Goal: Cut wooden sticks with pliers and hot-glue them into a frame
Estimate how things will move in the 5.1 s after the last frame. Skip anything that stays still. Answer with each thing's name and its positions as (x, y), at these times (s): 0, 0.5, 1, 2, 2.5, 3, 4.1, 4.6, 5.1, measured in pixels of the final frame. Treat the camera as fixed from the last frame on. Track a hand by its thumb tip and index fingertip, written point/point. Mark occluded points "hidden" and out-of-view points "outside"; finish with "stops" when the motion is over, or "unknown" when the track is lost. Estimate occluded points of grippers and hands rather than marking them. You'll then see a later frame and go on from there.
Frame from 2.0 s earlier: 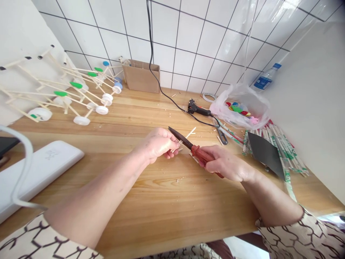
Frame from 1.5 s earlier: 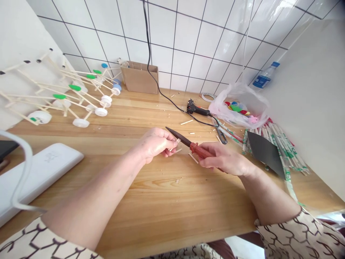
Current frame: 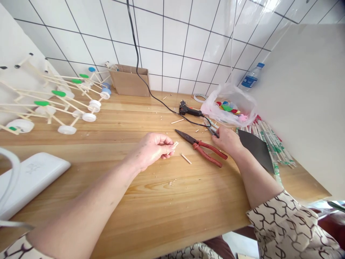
metal thread snips: (213, 131) (211, 130) (189, 137) (190, 142) (191, 141) (213, 132) hidden hidden (215, 140)
longer wooden stick: (177, 121) (177, 121) (177, 121) (177, 121) (177, 121) (177, 121) (170, 121) (171, 131) (174, 151)
bunch of short wooden sticks: (175, 145) (175, 145) (176, 140) (178, 141) (181, 143) (164, 136) (166, 148) (166, 148) (163, 141)
left hand: (183, 148)/(174, 152) (183, 147)/(174, 152) (182, 142)/(176, 148) (181, 145)/(178, 150) (183, 145)/(180, 152) (166, 137)/(164, 143) (160, 149)/(162, 153) (164, 148)/(163, 150) (165, 142)/(162, 149)
right hand: (213, 136)/(216, 135) (214, 138)/(213, 134) (192, 142)/(198, 152) (190, 145)/(198, 156) (192, 143)/(201, 155) (212, 134)/(215, 138) (179, 123)/(176, 122) (185, 122)/(181, 122) (187, 149)/(186, 150)

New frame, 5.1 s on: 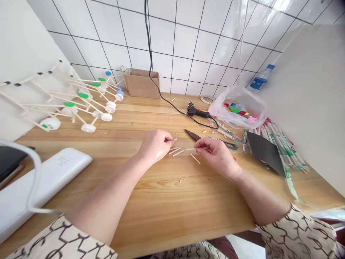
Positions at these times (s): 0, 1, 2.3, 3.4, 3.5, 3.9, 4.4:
longer wooden stick: (191, 149) (204, 148) (205, 145) (202, 138) stops
bunch of short wooden sticks: (174, 141) (192, 150) (169, 139) (171, 143) (172, 145) (172, 147) (174, 147)
left hand: (176, 142)/(173, 148) (195, 153)/(191, 160) (169, 136)/(168, 139) (168, 145)/(168, 149) (168, 145)/(168, 149) (168, 146)/(170, 150) (173, 147)/(172, 151)

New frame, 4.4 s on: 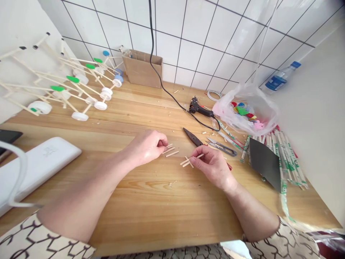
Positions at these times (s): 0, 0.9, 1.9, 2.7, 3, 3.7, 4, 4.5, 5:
bunch of short wooden sticks: (168, 147) (168, 144) (175, 152) (186, 159) (189, 161) (187, 162) (181, 154) (172, 145) (176, 152)
left hand: (167, 148)/(166, 151) (165, 143)/(163, 148) (170, 152)/(165, 157) (186, 157)/(184, 166) (192, 163)/(190, 167) (189, 165)/(187, 171) (181, 157)/(178, 163) (172, 146)/(171, 151) (174, 152)/(171, 158)

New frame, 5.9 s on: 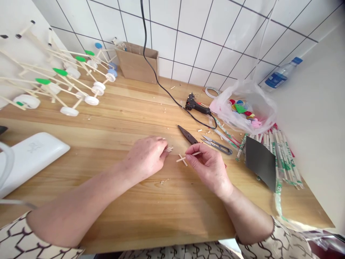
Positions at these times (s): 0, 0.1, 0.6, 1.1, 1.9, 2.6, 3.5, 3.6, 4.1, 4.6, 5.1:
longer wooden stick: (188, 157) (187, 157) (204, 164) (222, 148) (222, 154) stops
short wooden stick: (183, 160) (183, 160) (183, 160) (183, 160) (177, 162) (176, 162) (183, 154) stops
left hand: (168, 149)/(163, 154) (168, 149)/(164, 154) (166, 147)/(164, 151) (166, 151)/(162, 156) (161, 152)/(161, 157) (167, 156)/(165, 161) (183, 160)/(181, 158) (183, 159)/(181, 158) (184, 158)/(181, 159) (183, 160)/(180, 160) (182, 161)/(178, 160)
right hand: (187, 156)/(185, 156) (186, 156)/(186, 156) (204, 158)/(198, 159) (225, 148)/(219, 149) (182, 162)/(184, 166) (182, 164)/(184, 167) (181, 154)/(185, 160) (182, 154)/(185, 160) (182, 154)/(184, 159) (181, 156)/(184, 161) (180, 157)/(184, 161)

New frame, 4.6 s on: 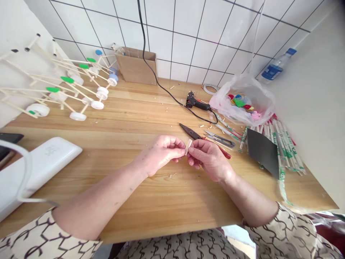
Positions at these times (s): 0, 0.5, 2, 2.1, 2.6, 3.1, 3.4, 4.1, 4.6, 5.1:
longer wooden stick: (224, 146) (224, 146) (224, 146) (224, 146) (224, 146) (224, 146) (224, 146) hidden hidden (210, 139)
short wooden stick: (189, 147) (188, 148) (189, 149) (192, 148) (181, 155) (180, 159) (179, 158) (182, 157) stops
left hand: (189, 152)/(186, 153) (188, 154)/(184, 154) (181, 155)/(182, 156) (178, 154)/(181, 157) (164, 135)/(164, 137) (162, 138)/(162, 140) stops
right hand: (187, 148)/(190, 154) (186, 149)/(189, 154) (190, 154)/(190, 155) (193, 153)/(192, 153) (190, 157)/(187, 160) (187, 159)/(185, 163) (186, 159)/(185, 162) (212, 137)/(211, 143) (231, 147)/(226, 150) (210, 141)/(211, 143)

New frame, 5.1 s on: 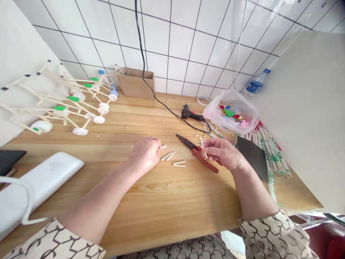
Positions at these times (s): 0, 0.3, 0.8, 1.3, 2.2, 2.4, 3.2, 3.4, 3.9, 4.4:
longer wooden stick: (204, 147) (192, 152) (178, 154) (173, 149) (175, 153) (174, 152) (174, 152) (173, 152) stops
left hand: (158, 147)/(160, 152) (162, 146)/(162, 148) (185, 153)/(178, 156) (178, 142)/(173, 148) (182, 148)/(176, 154) (181, 147)/(176, 152) (182, 147)/(176, 154) (182, 146)/(176, 154) (180, 144)/(174, 153) (178, 144)/(173, 153)
right hand: (203, 150)/(205, 151) (191, 156)/(194, 156) (180, 160)/(180, 161) (193, 141)/(196, 144) (222, 139)/(219, 140) (233, 136)/(229, 137) (225, 141)/(222, 140) (226, 143)/(223, 143) (208, 122)/(205, 122) (200, 122)/(200, 119)

